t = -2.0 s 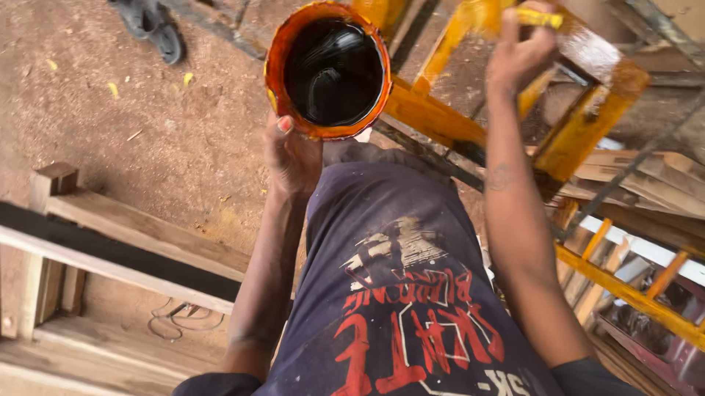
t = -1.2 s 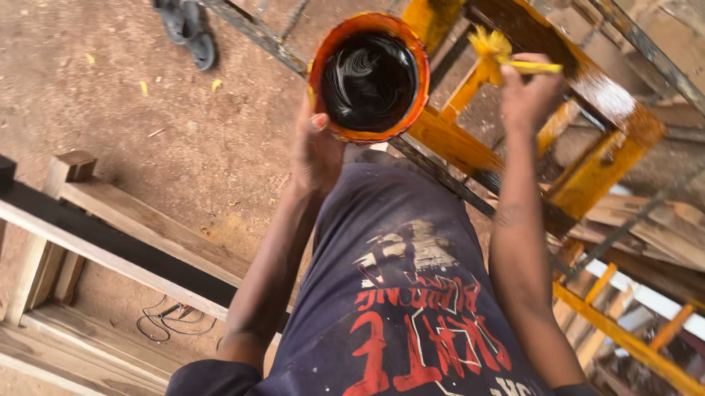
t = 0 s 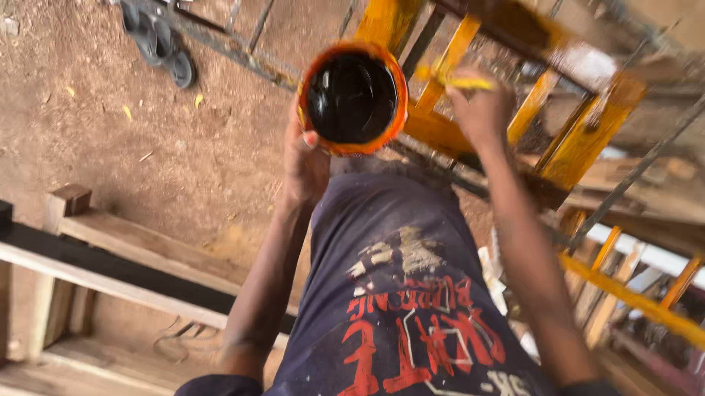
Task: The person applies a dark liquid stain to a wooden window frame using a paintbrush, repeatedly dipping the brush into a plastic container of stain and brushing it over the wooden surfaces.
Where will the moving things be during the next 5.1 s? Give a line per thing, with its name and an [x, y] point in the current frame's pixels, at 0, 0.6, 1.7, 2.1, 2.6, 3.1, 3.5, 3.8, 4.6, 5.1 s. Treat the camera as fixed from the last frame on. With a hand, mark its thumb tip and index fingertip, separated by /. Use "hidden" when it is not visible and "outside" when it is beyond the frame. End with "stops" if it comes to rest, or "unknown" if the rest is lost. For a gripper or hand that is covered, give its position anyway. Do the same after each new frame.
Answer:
orange plastic stain container: [352, 98] [451, 129] [447, 137] [456, 97] [436, 78] [432, 80] [455, 101] [429, 92] [361, 83] [366, 68]
yellow paintbrush: [449, 77] [507, 140] [537, 189] [536, 132] [593, 146] [606, 153] [607, 156] [597, 152] [533, 62] [484, 81]
left hand: [315, 133]/[314, 73] [407, 149]/[403, 91] [409, 153]/[412, 95] [403, 117]/[419, 86] [389, 88]/[408, 49] [390, 88]/[407, 51] [411, 109]/[429, 78] [394, 97]/[416, 69] [322, 113]/[331, 71] [323, 95]/[336, 55]
right hand: [450, 87]/[456, 74] [500, 138]/[514, 131] [551, 198]/[551, 188] [549, 141]/[544, 139] [597, 147]/[588, 156] [612, 158]/[608, 166] [608, 159]/[601, 167] [610, 152]/[604, 156] [535, 53]/[543, 57] [487, 76]/[492, 76]

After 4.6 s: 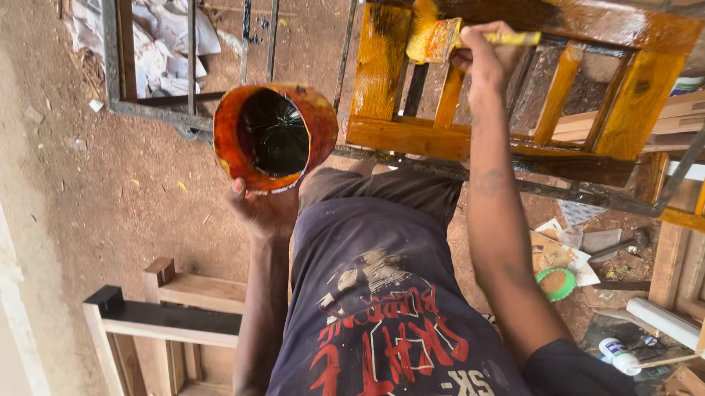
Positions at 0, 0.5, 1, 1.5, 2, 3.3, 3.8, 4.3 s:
orange plastic stain container: [274, 137] [271, 124] [273, 129] [269, 129] [269, 123] [294, 140] [289, 133] [314, 115]
yellow paintbrush: [465, 38] [428, 73] [485, 20] [444, 53] [413, 86] outside [485, 32] [582, 66]
left hand: [237, 182]/[249, 135] [230, 167]/[245, 121] [232, 176]/[243, 125] [227, 174]/[242, 123] [234, 166]/[249, 114] [264, 185]/[276, 141] [252, 173]/[266, 131] [272, 146]/[288, 101]
right hand: [463, 29]/[474, 29] [429, 68]/[434, 65] [482, 10]/[488, 10] [443, 42]/[446, 37] [405, 91]/[417, 85] outside unknown

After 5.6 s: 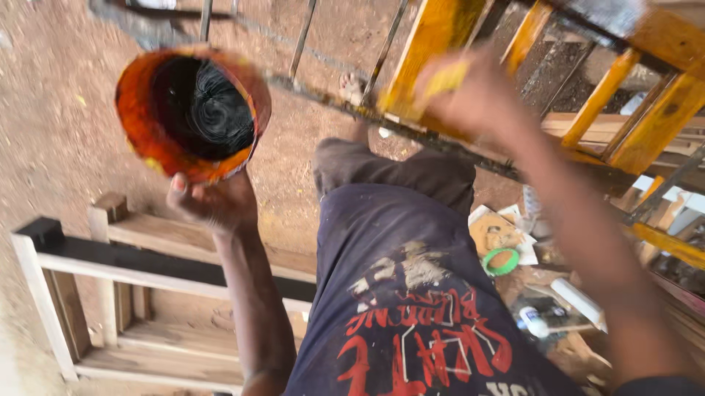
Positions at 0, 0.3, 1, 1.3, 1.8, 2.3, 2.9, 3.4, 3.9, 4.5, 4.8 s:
orange plastic stain container: [194, 113] [215, 107] [340, 101] [414, 109] [453, 104] [407, 70] [387, 84] [305, 85] [284, 109] [301, 96] [316, 94]
yellow paintbrush: [430, 88] [459, 94] [559, 113] [480, 115] [438, 96] [389, 69] [366, 82] [273, 93] [266, 118] [285, 101] [301, 97]
slatted wooden window frame: [556, 72] [556, 72] [556, 72] [556, 72] [556, 72] [556, 72] [556, 72] [623, 74] outside outside outside
left hand: [177, 181]/[162, 119] [195, 168]/[190, 107] [302, 150]/[289, 73] [370, 134]/[363, 73] [385, 138]/[400, 62] [338, 111]/[369, 64] [320, 130]/[346, 71] [245, 161]/[258, 79] [245, 182]/[255, 113] [256, 164]/[262, 97] [268, 162]/[272, 98]
right hand: [429, 111]/[422, 101] [483, 17]/[477, 9] [604, 127]/[599, 109] [526, 141]/[517, 100] [548, 235]/[602, 194] [496, 172]/[472, 160] [506, 171]/[490, 160] [646, 148]/[612, 149] outside [704, 3]/outside outside

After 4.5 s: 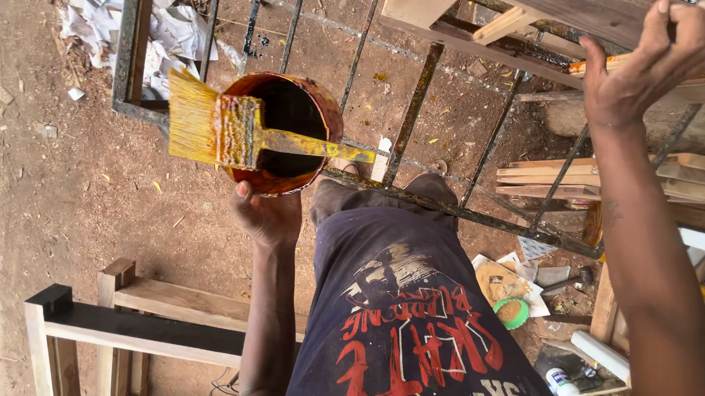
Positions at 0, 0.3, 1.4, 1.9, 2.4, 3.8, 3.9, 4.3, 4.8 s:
orange plastic stain container: [281, 133] [293, 130] [277, 140] [302, 144] [316, 131] [324, 123] [340, 122] [405, 123] [346, 137]
yellow paintbrush: [268, 137] [281, 134] [265, 146] [296, 146] [312, 133] [316, 121] [332, 121] [397, 122] [338, 138]
slatted wooden window frame: [556, 27] [553, 13] [531, 76] [480, 71] [465, 79] stops
left hand: [243, 186]/[250, 137] [253, 183]/[258, 137] [243, 192]/[253, 144] [268, 188]/[271, 147] [278, 172]/[290, 130] [283, 160]/[291, 120] [297, 154]/[310, 119] [362, 155]/[374, 115] [308, 182]/[316, 137]
right hand: [591, 54]/[654, 14] [609, 20]/outside [579, 31]/outside [488, 36]/outside [436, 101]/[440, 98] [591, 121]/[601, 126] [664, 127]/[658, 134] [616, 145]/[612, 150] [432, 111]/[429, 109]

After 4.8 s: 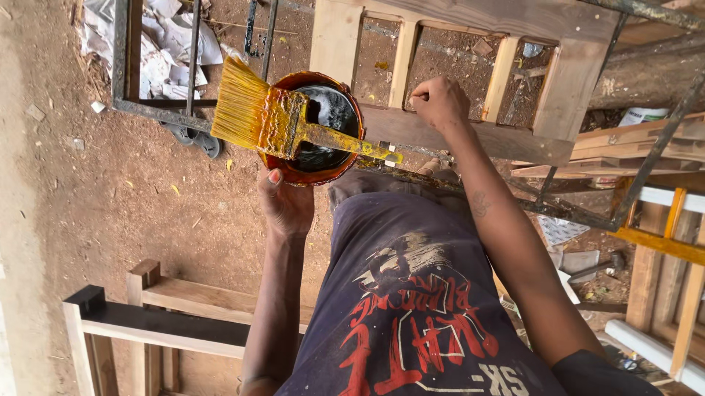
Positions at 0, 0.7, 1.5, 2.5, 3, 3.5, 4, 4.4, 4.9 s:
orange plastic stain container: [312, 128] [298, 126] [353, 117] [476, 154] [490, 176] [490, 173] [491, 170] [501, 173] [447, 151]
yellow paintbrush: [304, 130] [293, 129] [343, 112] [470, 149] [533, 194] [565, 218] [609, 220] [557, 191] [599, 160]
left hand: [274, 172]/[286, 131] [265, 171]/[278, 137] [311, 147]/[325, 105] [430, 174]/[439, 122] [442, 190]/[445, 132] [446, 190]/[443, 130] [450, 188]/[444, 123] [454, 192]/[450, 123] [405, 177]/[404, 116]
right hand: [417, 101]/[413, 99] [411, 106]/[409, 104] [670, 177]/[682, 161] [556, 209]/[584, 185] [564, 268]/[577, 244] [645, 253]/[622, 250] [626, 229]/[633, 221] [557, 184]/[569, 180] [631, 157]/[623, 166]

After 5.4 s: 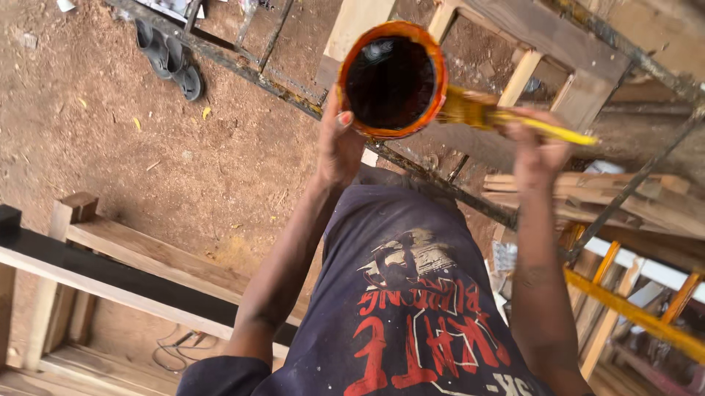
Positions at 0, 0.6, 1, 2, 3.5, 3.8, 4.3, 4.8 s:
orange plastic stain container: [392, 80] [311, 97] [310, 102] [329, 96] [394, 85] [396, 89] [405, 80] [391, 76]
yellow paintbrush: [501, 117] [402, 97] [526, 148] [430, 74] [495, 148] [583, 176] [579, 189] [603, 195]
left hand: [349, 118]/[355, 64] [278, 141]/[293, 103] [273, 149]/[286, 103] [288, 136]/[305, 97] [353, 114]/[367, 75] [352, 113]/[370, 79] [361, 106]/[376, 60] [347, 102]/[363, 61]
right hand: [513, 123]/[521, 112] [393, 95]/[398, 91] [512, 135]/[516, 134] [424, 73]/[423, 71] [488, 151]/[494, 149] [580, 171]/[586, 173] [568, 181]/[577, 180] [594, 189]/[603, 190]

